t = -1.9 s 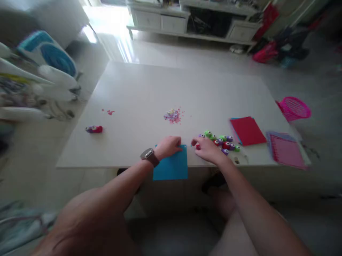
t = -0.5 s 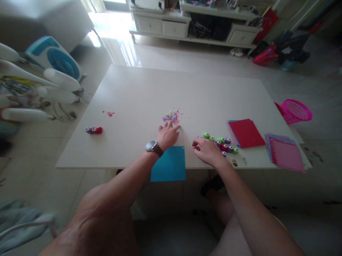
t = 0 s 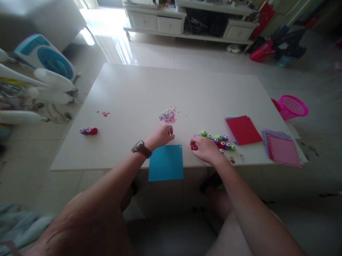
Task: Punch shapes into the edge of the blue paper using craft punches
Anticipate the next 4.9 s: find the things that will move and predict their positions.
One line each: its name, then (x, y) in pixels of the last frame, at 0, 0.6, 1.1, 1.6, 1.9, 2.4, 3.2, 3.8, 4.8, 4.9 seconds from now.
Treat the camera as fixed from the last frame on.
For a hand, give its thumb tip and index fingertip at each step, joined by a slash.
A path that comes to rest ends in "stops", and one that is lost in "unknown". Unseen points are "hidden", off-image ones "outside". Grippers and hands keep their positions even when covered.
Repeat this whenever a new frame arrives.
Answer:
blue paper sheet: (166, 163) (171, 159) (172, 158) (172, 158) (172, 158) (172, 158) (175, 154) (160, 154) stops
red craft punch: (194, 146) (191, 145) (185, 142) (200, 143) stops
purple craft punch: (84, 132) (84, 132) (84, 132) (84, 132) (84, 132) (84, 132) (84, 132) (84, 132) (84, 132) (109, 127)
red craft punch: (94, 132) (94, 132) (94, 132) (94, 132) (94, 132) (103, 130) (115, 128) (124, 126) (140, 128) (139, 127)
left hand: (173, 137)/(172, 136) (173, 149)/(173, 143) (185, 148)/(185, 141) (173, 139)/(175, 136) (160, 131)/(163, 129) (116, 130)/(107, 125) (117, 132)/(117, 126) (126, 129)/(126, 124) (137, 131)/(141, 122) (130, 132)/(134, 121)
right hand: (195, 148)/(191, 147) (193, 146)/(190, 145) (186, 145)/(184, 143) (201, 143)/(198, 143) (201, 142)/(198, 140) (190, 142)/(187, 142) (182, 146)/(178, 143) (177, 147)/(169, 145) (181, 142)/(179, 142) (182, 142)/(179, 143)

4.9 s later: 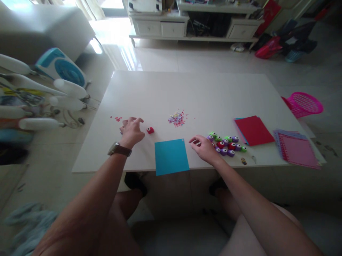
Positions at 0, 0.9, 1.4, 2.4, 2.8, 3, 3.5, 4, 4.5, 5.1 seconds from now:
purple craft punch: (123, 131) (184, 140) (191, 143) (185, 145) (185, 145) (185, 145) (185, 147) stops
left hand: (141, 135)/(144, 124) (187, 143)/(192, 133) (175, 148)/(175, 138) (176, 144)/(178, 141) (176, 144)/(179, 141) (176, 144)/(179, 141) (177, 145)/(180, 142) (180, 150)/(180, 146) (181, 150)/(181, 147) (187, 144)/(181, 147)
right hand: (191, 143)/(189, 144) (182, 143)/(185, 138) (191, 141)/(193, 139) (188, 147)/(190, 142) (189, 146)/(190, 142) (188, 146)/(190, 142) (187, 147)/(188, 146) (187, 147)/(188, 147) (186, 146)/(187, 146) (185, 146)/(190, 146)

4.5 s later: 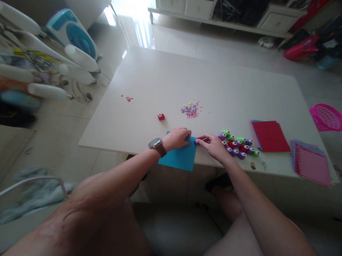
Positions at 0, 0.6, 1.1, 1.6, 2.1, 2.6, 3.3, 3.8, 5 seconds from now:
purple craft punch: (197, 142) (197, 142) (198, 142) (200, 143) (212, 139) hidden hidden (213, 140) hidden
red craft punch: (161, 117) (161, 117) (161, 117) (161, 117) (161, 117) (161, 117) (161, 117) (161, 117) (194, 136)
left hand: (189, 143)/(189, 140) (197, 138)/(189, 140) (197, 139)/(188, 138) (191, 134)/(186, 140) (188, 139)/(187, 140) (188, 142)/(186, 140) (187, 142)/(185, 139) (187, 142)/(185, 139) (194, 139)/(195, 127)
right hand: (196, 140)/(196, 140) (195, 139)/(199, 140) (194, 141)/(200, 141) (200, 141)/(203, 139) (214, 141)/(212, 140) (205, 145)/(200, 143) (204, 143)/(198, 139) (215, 140)/(209, 139) (197, 142)/(193, 133)

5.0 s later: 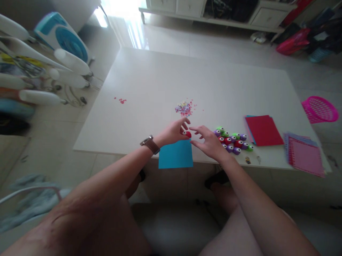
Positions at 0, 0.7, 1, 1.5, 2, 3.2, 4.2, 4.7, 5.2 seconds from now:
red craft punch: (188, 134) (200, 135) (199, 135) (196, 139) (196, 139) (193, 142) (193, 143) (192, 142) (191, 141)
left hand: (189, 137)/(189, 126) (183, 139)/(184, 132) (180, 140)/(181, 134) (181, 137)/(183, 135) (183, 137)/(184, 133) (181, 138)/(185, 133) (186, 145)/(185, 141) stops
right hand: (191, 141)/(187, 131) (199, 138)/(193, 134) (199, 139)/(193, 135) (197, 141)/(195, 140) (198, 140)/(196, 140) (194, 144)/(192, 143) (192, 141)/(194, 143) (191, 140)/(192, 141) (190, 139)/(191, 141)

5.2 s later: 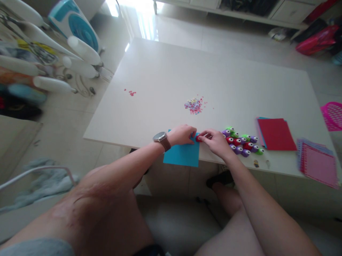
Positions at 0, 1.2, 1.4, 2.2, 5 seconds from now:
blue paper sheet: (182, 149) (182, 149) (182, 149) (182, 148) (187, 139)
red craft punch: (199, 139) (203, 138) (207, 137) (214, 138) (215, 139)
left hand: (193, 142)/(193, 139) (197, 134)/(193, 136) (195, 134)/(193, 136) (192, 137)/(193, 136) (214, 162)/(217, 160)
right hand: (198, 137)/(198, 139) (203, 137)/(208, 139) (204, 139)/(204, 136) (211, 140)/(206, 137) (201, 192)/(199, 176)

